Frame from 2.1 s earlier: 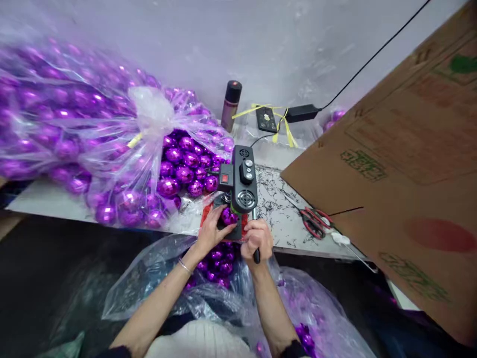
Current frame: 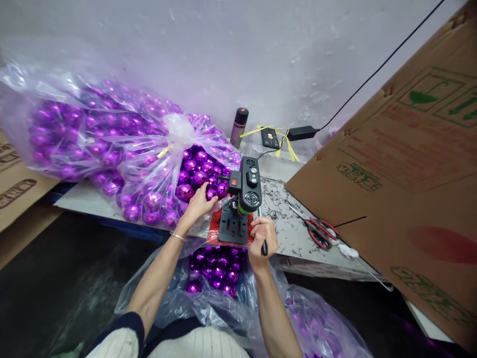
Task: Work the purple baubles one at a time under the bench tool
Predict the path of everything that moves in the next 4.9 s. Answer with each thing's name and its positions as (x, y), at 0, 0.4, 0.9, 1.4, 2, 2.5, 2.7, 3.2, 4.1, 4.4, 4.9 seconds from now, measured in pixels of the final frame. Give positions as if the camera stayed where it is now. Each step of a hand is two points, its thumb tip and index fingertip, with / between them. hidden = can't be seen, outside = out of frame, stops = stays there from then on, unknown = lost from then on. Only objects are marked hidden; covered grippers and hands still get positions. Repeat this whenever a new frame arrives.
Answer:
drill press lever with black grip: (264, 246) (272, 240) (274, 239) (274, 242) (271, 243) (271, 243) (271, 243) (260, 249) (258, 246) (269, 242) (265, 245)
shiny purple bauble: (212, 194) (224, 215) (233, 214) (236, 218) (238, 216) (239, 218) (239, 219) (239, 219) (238, 218) (236, 227) hidden
left hand: (217, 197)/(210, 187) (225, 215)/(221, 207) (236, 224)/(229, 209) (238, 230)/(231, 213) (239, 228)/(231, 212) (238, 229)/(233, 213) (239, 230)/(233, 213) (239, 230)/(233, 214) (240, 228)/(233, 212) (236, 243)/(232, 223) (211, 213)/(211, 201)
right hand: (262, 227)/(251, 237) (267, 218)/(255, 230) (267, 216)/(256, 228) (267, 219)/(256, 231) (266, 222)/(255, 232) (266, 222)/(254, 232) (266, 223)/(254, 232) (258, 232)/(248, 238) (257, 232)/(248, 238) (266, 222)/(254, 233) (262, 226)/(251, 235)

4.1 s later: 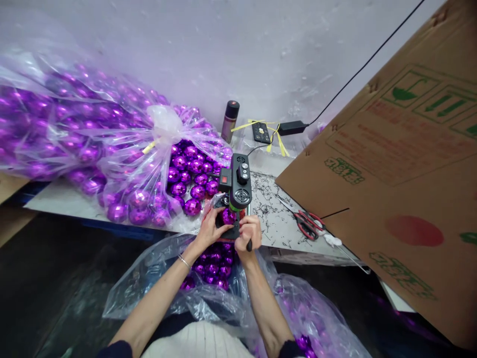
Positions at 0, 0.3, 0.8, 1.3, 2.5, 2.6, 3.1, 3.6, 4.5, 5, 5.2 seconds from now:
drill press lever with black grip: (249, 243) (259, 239) (255, 242) (254, 242) (262, 238) (261, 239) (251, 246) (251, 246) (255, 241) (255, 243) (259, 241)
shiny purple bauble: (229, 216) (227, 225) hidden hidden hidden hidden hidden hidden hidden hidden hidden
shiny purple bauble: (192, 207) (192, 207) (197, 209) (201, 210) (228, 217) (228, 218) (228, 218) (228, 218) hidden hidden hidden
shiny purple bauble: (198, 193) (198, 193) (198, 193) (198, 193) (198, 193) (198, 193) (198, 193) (198, 193) (198, 193) (201, 197) (213, 212)
left hand: (231, 226)/(224, 210) (227, 240)/(223, 221) (202, 212)/(202, 200) (207, 214)/(200, 201) (231, 225)/(225, 208) (231, 225)/(225, 208) (231, 226)/(225, 210) (231, 226)/(226, 210) (192, 200)/(192, 191) (207, 198)/(201, 189) (216, 216)/(210, 200)
right hand: (248, 229)/(239, 236) (256, 219)/(244, 231) (252, 223)/(241, 233) (252, 224)/(241, 233) (256, 216)/(245, 227) (255, 218)/(244, 227) (250, 230)/(238, 234) (251, 231)/(239, 235) (252, 224)/(241, 235) (251, 225)/(240, 234) (256, 220)/(244, 232)

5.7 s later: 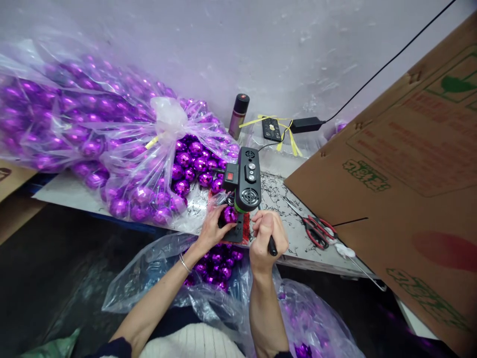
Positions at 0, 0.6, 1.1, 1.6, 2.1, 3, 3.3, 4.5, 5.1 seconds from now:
drill press lever with black grip: (272, 245) (268, 250) (256, 254) (255, 253) (268, 249) (264, 250) (273, 242) (255, 254) (255, 253)
shiny purple bauble: (230, 214) (231, 219) (233, 221) (234, 221) (231, 225) hidden hidden hidden hidden
shiny purple bauble: (218, 185) (218, 185) (218, 185) (218, 185) (218, 185) (206, 202) (219, 217) (232, 218) (232, 219)
left hand: (234, 223)/(227, 206) (234, 227)/(230, 209) (235, 228)/(231, 210) (236, 228)/(232, 210) (231, 237)/(230, 220) (205, 199)/(207, 188) (224, 219)/(219, 206) (236, 227)/(230, 209) (236, 227)/(231, 209)
right hand: (266, 218)/(252, 232) (264, 223)/(250, 236) (256, 235)/(242, 238) (256, 236)/(242, 239) (261, 227)/(248, 237) (261, 226)/(247, 237) (267, 215)/(253, 231) (256, 234)/(243, 239) (256, 236)/(242, 239)

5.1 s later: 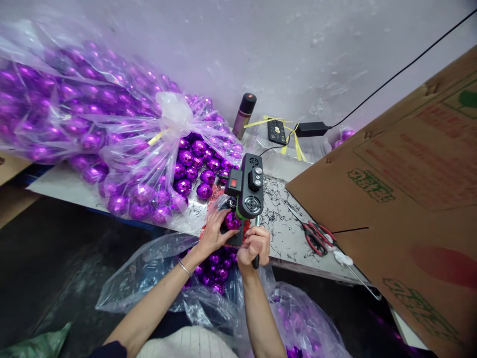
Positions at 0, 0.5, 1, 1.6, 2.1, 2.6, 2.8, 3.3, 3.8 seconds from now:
drill press lever with black grip: (256, 259) (246, 253) (262, 256) (267, 255) (276, 248) (274, 250) (270, 240) (264, 233) (264, 233)
shiny purple bauble: (233, 221) (233, 221) (225, 234) hidden hidden hidden hidden hidden hidden
shiny purple bauble: (204, 191) (204, 191) (204, 191) (211, 204) (226, 222) (216, 223) (210, 228) (241, 270) (220, 218)
left hand: (236, 229)/(232, 210) (236, 227)/(231, 210) (212, 221)/(211, 206) (216, 207)/(211, 192) (230, 229)/(226, 211) (217, 221)/(219, 214) (202, 220)/(214, 225) (235, 272)/(241, 273) (230, 230)/(222, 209)
right hand: (258, 242)/(243, 244) (248, 240)/(239, 243) (263, 235)/(249, 246) (266, 232)/(251, 243) (274, 223)/(256, 238) (272, 223)/(257, 235) (248, 236)/(264, 223) (234, 273)/(242, 257) (234, 269)/(237, 254)

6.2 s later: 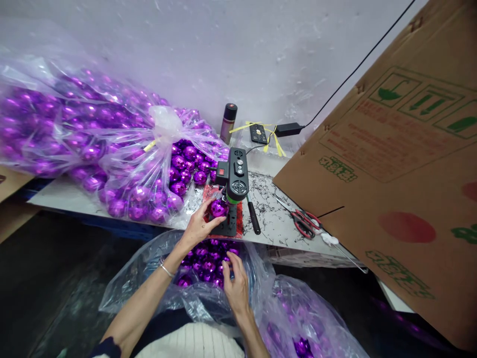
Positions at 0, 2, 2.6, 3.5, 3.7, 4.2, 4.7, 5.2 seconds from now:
drill press lever with black grip: (253, 218) (253, 218) (253, 218) (253, 218) (253, 218) (255, 228) (247, 233) (247, 233)
shiny purple bauble: (200, 178) (193, 186) (204, 228) (222, 213) (226, 213) stops
left hand: (224, 217)/(217, 198) (195, 192)/(194, 178) (200, 229)/(208, 228) (225, 221)/(221, 206) (228, 223)/(224, 205) stops

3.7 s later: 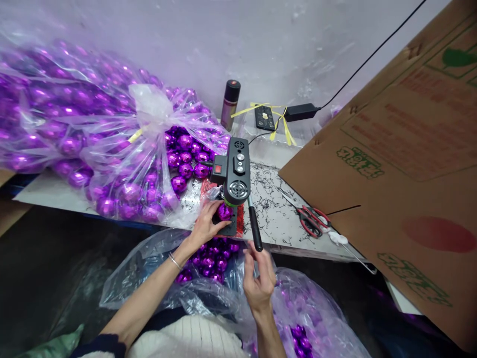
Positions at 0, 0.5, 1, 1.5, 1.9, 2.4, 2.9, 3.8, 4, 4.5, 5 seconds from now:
drill press lever with black grip: (255, 229) (256, 239) (246, 240) (247, 241) (246, 241) (243, 239) (254, 240) (254, 241) (259, 237) stops
shiny purple bauble: (225, 211) (225, 212) (226, 212) (226, 212) (226, 212) (226, 210) (212, 255) hidden hidden hidden hidden
shiny purple bauble: (179, 184) (179, 184) (179, 184) (179, 184) (179, 184) (179, 184) (179, 184) (178, 188) (191, 204) (208, 212) (223, 210)
left hand: (228, 220)/(223, 201) (230, 221)/(225, 202) (231, 222)/(226, 203) (231, 222)/(226, 203) (231, 222)/(225, 203) (231, 221)/(226, 202) (217, 264)/(217, 242) (169, 185)/(177, 176) (187, 202)/(192, 192) (214, 218)/(207, 202) (227, 219)/(223, 201)
right hand: (247, 256)/(248, 242) (245, 230)/(238, 227) (247, 236)/(235, 240) (249, 236)/(236, 241) (249, 237)/(236, 240) (244, 234)/(235, 241) (253, 223)/(239, 237) (250, 223)/(238, 236) (254, 217)/(241, 233) (253, 219)/(240, 234) (251, 220)/(240, 232)

